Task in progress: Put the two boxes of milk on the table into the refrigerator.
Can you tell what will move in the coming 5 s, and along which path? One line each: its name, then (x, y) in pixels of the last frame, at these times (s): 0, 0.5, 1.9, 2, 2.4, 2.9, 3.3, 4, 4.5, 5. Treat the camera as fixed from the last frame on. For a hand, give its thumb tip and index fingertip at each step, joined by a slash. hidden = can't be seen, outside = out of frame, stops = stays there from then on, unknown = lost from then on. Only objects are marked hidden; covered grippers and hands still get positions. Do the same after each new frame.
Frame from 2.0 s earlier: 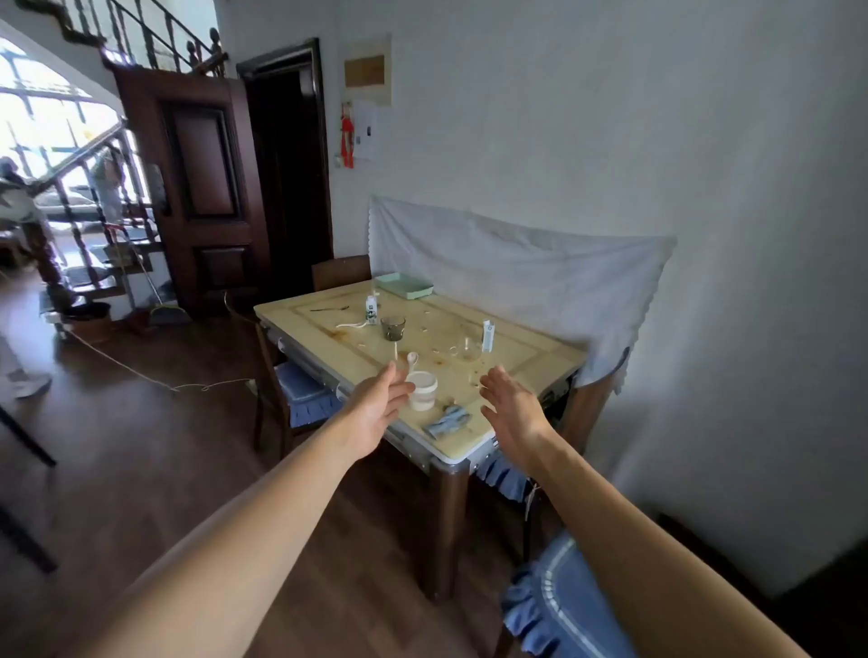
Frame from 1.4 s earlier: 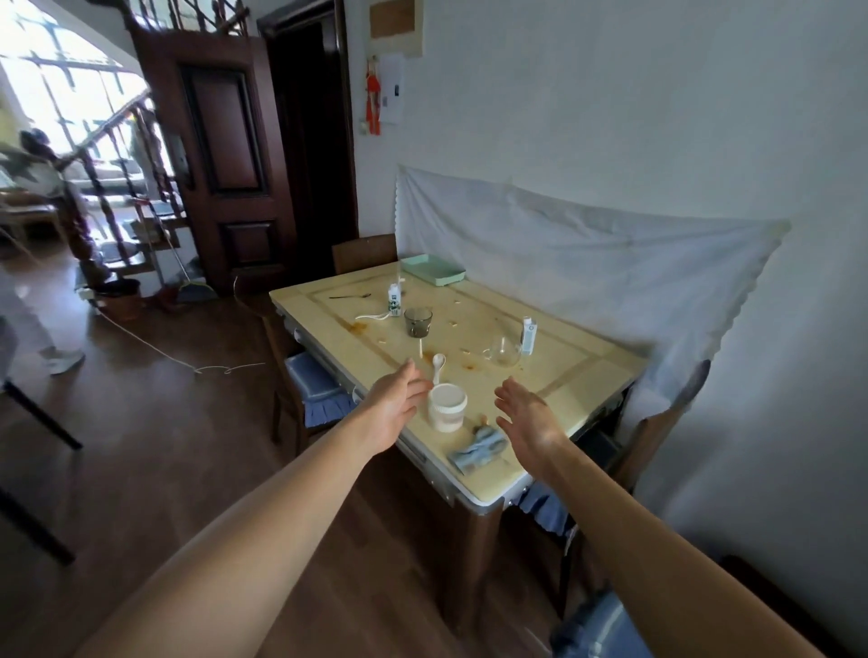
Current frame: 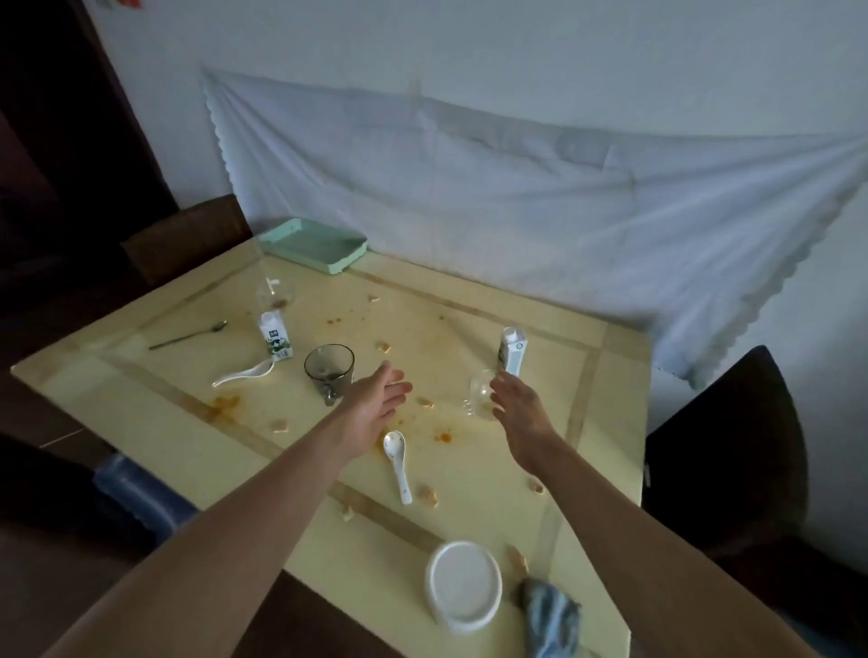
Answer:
white and green milk carton: (511, 353) (511, 351) (374, 322) (356, 326) (322, 345) (316, 347) (317, 334) (397, 305) (558, 437) outside
white and green milk carton: (275, 335) (275, 335) (275, 335) (270, 328) (284, 342) (289, 338) (286, 328) (356, 294) (497, 417) outside
left hand: (389, 363)/(405, 376) (415, 328)/(426, 344) (278, 283)/(285, 286) (263, 288)/(266, 285) (272, 332)/(273, 310) (281, 327)/(287, 302) (283, 310)/(287, 286) (354, 282)/(363, 256) (509, 438)/(542, 393) unknown
right hand: (495, 401)/(490, 392) (509, 344)/(521, 339) (354, 304)/(366, 288) (334, 308)/(344, 291) (298, 326)/(304, 308) (293, 329)/(300, 306) (293, 315)/(301, 293) (363, 290)/(376, 268) (516, 445)/(557, 409) unknown

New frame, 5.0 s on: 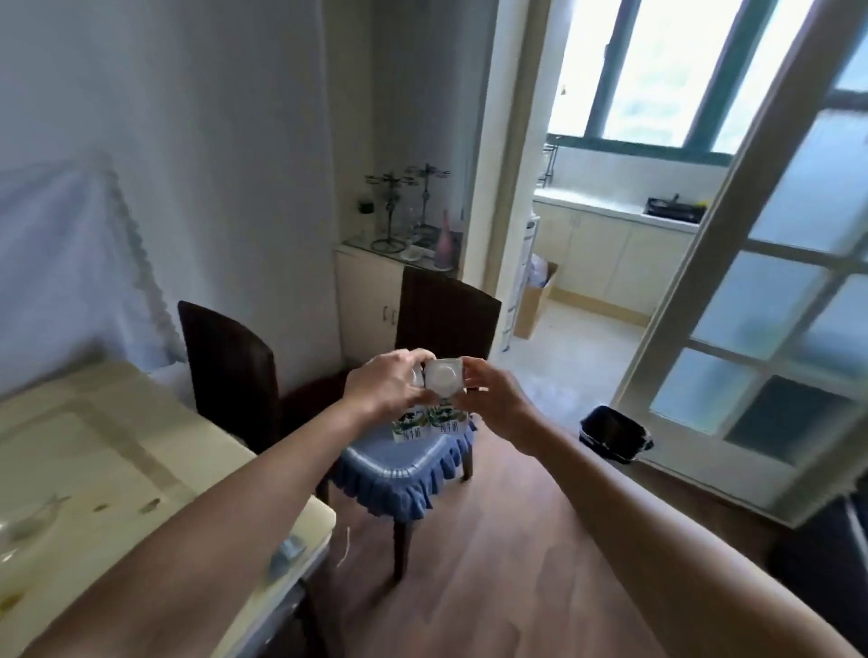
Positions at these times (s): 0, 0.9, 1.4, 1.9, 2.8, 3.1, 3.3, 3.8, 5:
white and green milk carton: (445, 393) (729, 365) outside outside outside outside outside outside outside
white and green milk carton: (410, 411) (695, 359) (845, 406) outside outside outside outside outside outside
left hand: (446, 396)/(440, 359) (731, 349)/(738, 325) outside outside outside outside outside outside outside
right hand: (456, 405)/(453, 370) (743, 370)/(768, 353) outside outside outside outside outside outside outside

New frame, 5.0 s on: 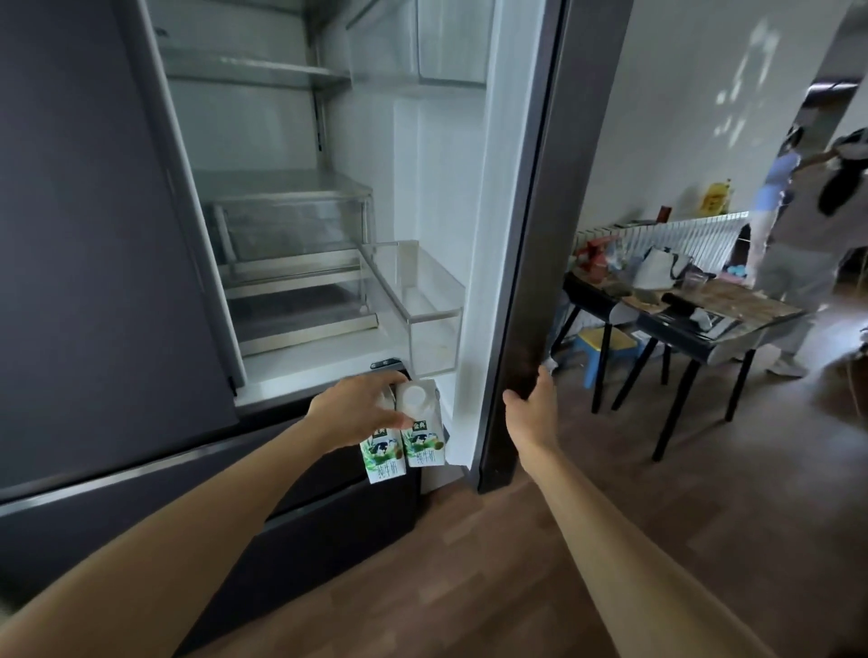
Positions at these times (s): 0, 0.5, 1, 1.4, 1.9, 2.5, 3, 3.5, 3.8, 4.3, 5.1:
white and green milk carton: (422, 423) (364, 323) (306, 222) (313, 171) (295, 153) stops
white and green milk carton: (382, 445) (328, 344) (270, 235) (262, 171) (265, 160) stops
dark refrigerator door: (495, 231) (541, 188) (541, 188) (541, 188) (541, 188) (541, 188) (541, 188) (541, 188) (541, 188) (507, 199) (484, 201)
left hand: (413, 421)/(411, 382) (351, 317)/(353, 280) (275, 219)/(275, 187) (260, 148)/(262, 127) (268, 137)/(267, 123) (272, 144)/(264, 117) (276, 144)/(270, 114) (417, 263)/(424, 241) (501, 282)/(511, 255) (519, 293)/(540, 282) (387, 307)/(423, 291)
right hand: (509, 390)/(542, 364) (356, 301)/(362, 265) (302, 214)/(303, 185) (315, 161)/(321, 143) (296, 141)/(295, 126) (295, 146)/(291, 122) (316, 157)/(316, 124) (460, 241)/(470, 216) (557, 275)/(565, 250) (635, 285)/(649, 268) (547, 285)/(555, 275)

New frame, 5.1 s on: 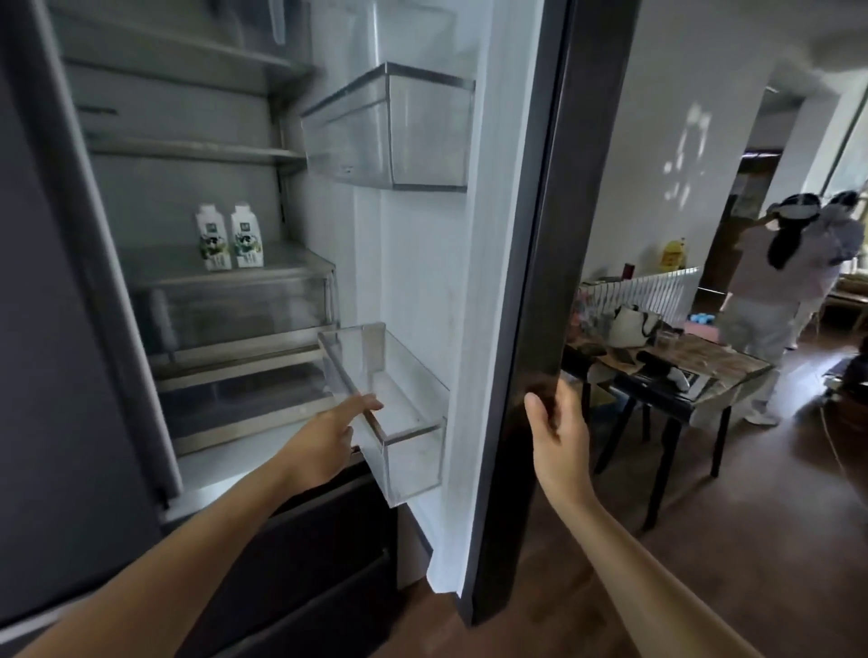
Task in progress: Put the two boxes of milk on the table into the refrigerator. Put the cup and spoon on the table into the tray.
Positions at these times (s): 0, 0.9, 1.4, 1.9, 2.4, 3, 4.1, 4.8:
dark refrigerator door: (454, 278) (277, 281) (261, 242) (275, 281) (275, 281) hidden hidden hidden
left hand: (341, 424)/(385, 401) (134, 452)/(168, 383) (31, 462)/(59, 403) (196, 434)/(214, 395) (437, 461)/(445, 431) (833, 591)/(815, 561) outside outside
right hand: (527, 397)/(535, 379) (211, 419)/(253, 387) (127, 389)/(172, 350) (264, 410)/(294, 382) (498, 460)/(527, 442) outside outside outside

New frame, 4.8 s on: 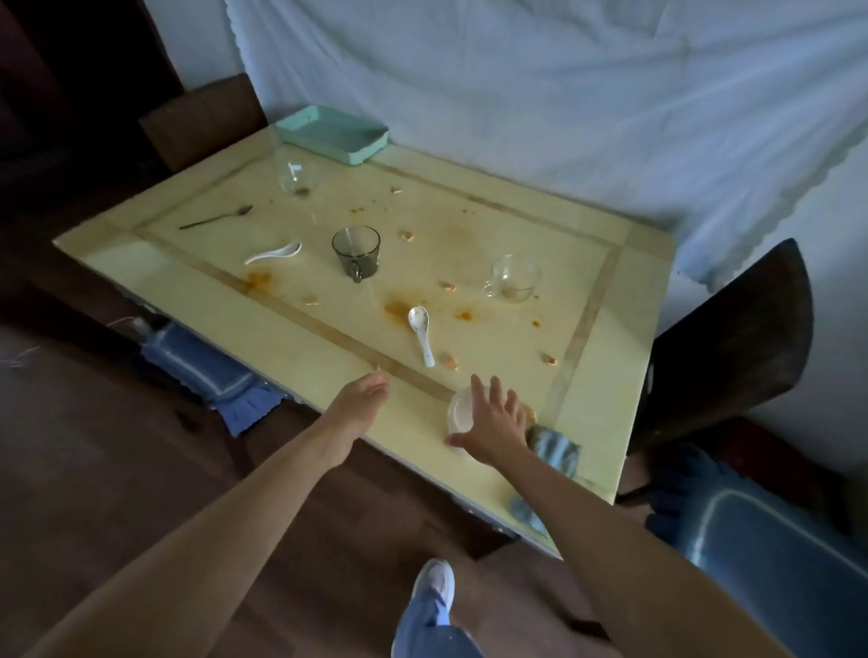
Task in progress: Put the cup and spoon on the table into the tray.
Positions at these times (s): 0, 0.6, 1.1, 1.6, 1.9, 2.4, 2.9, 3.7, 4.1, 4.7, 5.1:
white lidded plastic jar: (465, 419) (455, 328) (421, 229) (384, 153) (382, 145) (385, 151) (386, 133) stops
left hand: (389, 386)/(390, 372) (390, 298)/(395, 296) (364, 193)/(369, 191) (334, 135)/(342, 140) (340, 144)/(341, 139) (351, 156)/(355, 162) (352, 157)/(357, 161) (327, 139)/(332, 135) (302, 190)/(311, 197) (314, 263)/(324, 269) (330, 278)/(340, 281)
right hand: (446, 436)/(476, 373) (437, 338)/(461, 281) (401, 230)/(430, 186) (366, 149)/(393, 119) (365, 141)/(390, 116) (370, 151)/(389, 129) (378, 136)/(389, 125) (372, 133)/(383, 118) (371, 200)/(385, 187) (415, 334)/(425, 335) (429, 348)/(432, 347)

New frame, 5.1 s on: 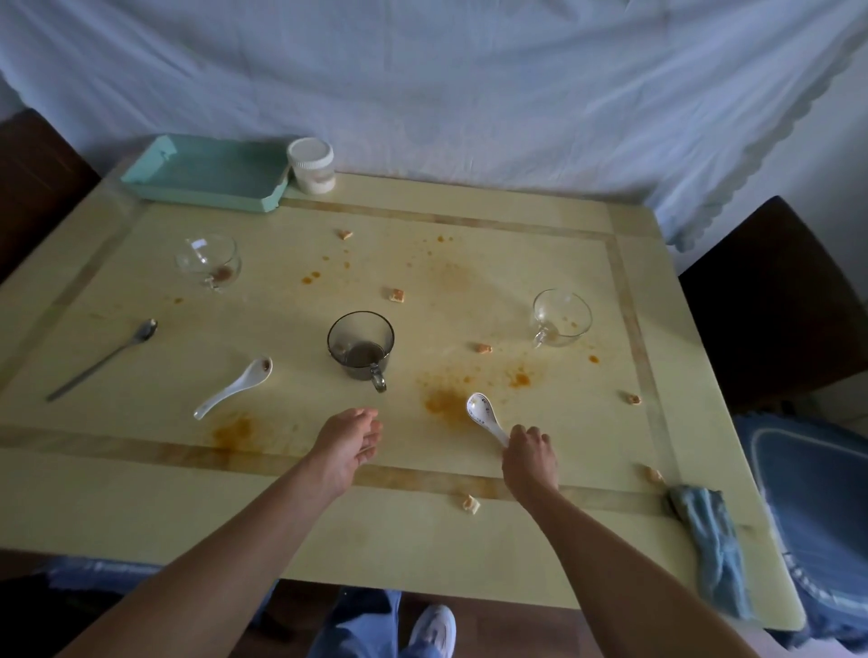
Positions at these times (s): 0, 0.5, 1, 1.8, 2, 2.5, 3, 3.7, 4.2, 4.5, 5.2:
white ceramic spoon: (487, 418) (547, 324) (552, 332) (553, 331) (553, 331) (553, 331) (553, 331) (556, 332) (452, 292) (365, 237) (215, 152)
white ceramic spoon: (237, 385) (237, 385) (237, 385) (246, 380) (249, 375) (352, 352) (364, 354) (361, 355) (305, 295) (232, 228) (126, 139)
smoky gray glass cup: (361, 345) (361, 345) (361, 345) (361, 345) (361, 345) (361, 345) (361, 345) (358, 345) (306, 285) (236, 222) (140, 141)
clear glass cup: (560, 317) (560, 317) (560, 317) (560, 317) (560, 317) (560, 317) (560, 317) (561, 318) (450, 276) (362, 222) (214, 142)
left hand: (370, 415)/(380, 411) (413, 400)/(420, 401) (378, 402)/(385, 398) (203, 395)/(200, 394) (219, 395)/(211, 396) (344, 376)/(353, 377) (369, 370)/(377, 374) (374, 378)/(386, 384) (309, 314)/(320, 324) (233, 245)/(242, 253) (126, 150)/(131, 153)
right hand: (522, 448)/(517, 441) (542, 354)/(538, 362) (554, 335)/(550, 334) (462, 364)/(457, 365) (462, 364)/(457, 366) (472, 370)/(463, 372) (527, 359)/(521, 359) (539, 336)/(528, 340) (444, 310)/(434, 320) (356, 254)/(345, 263) (206, 165)/(194, 166)

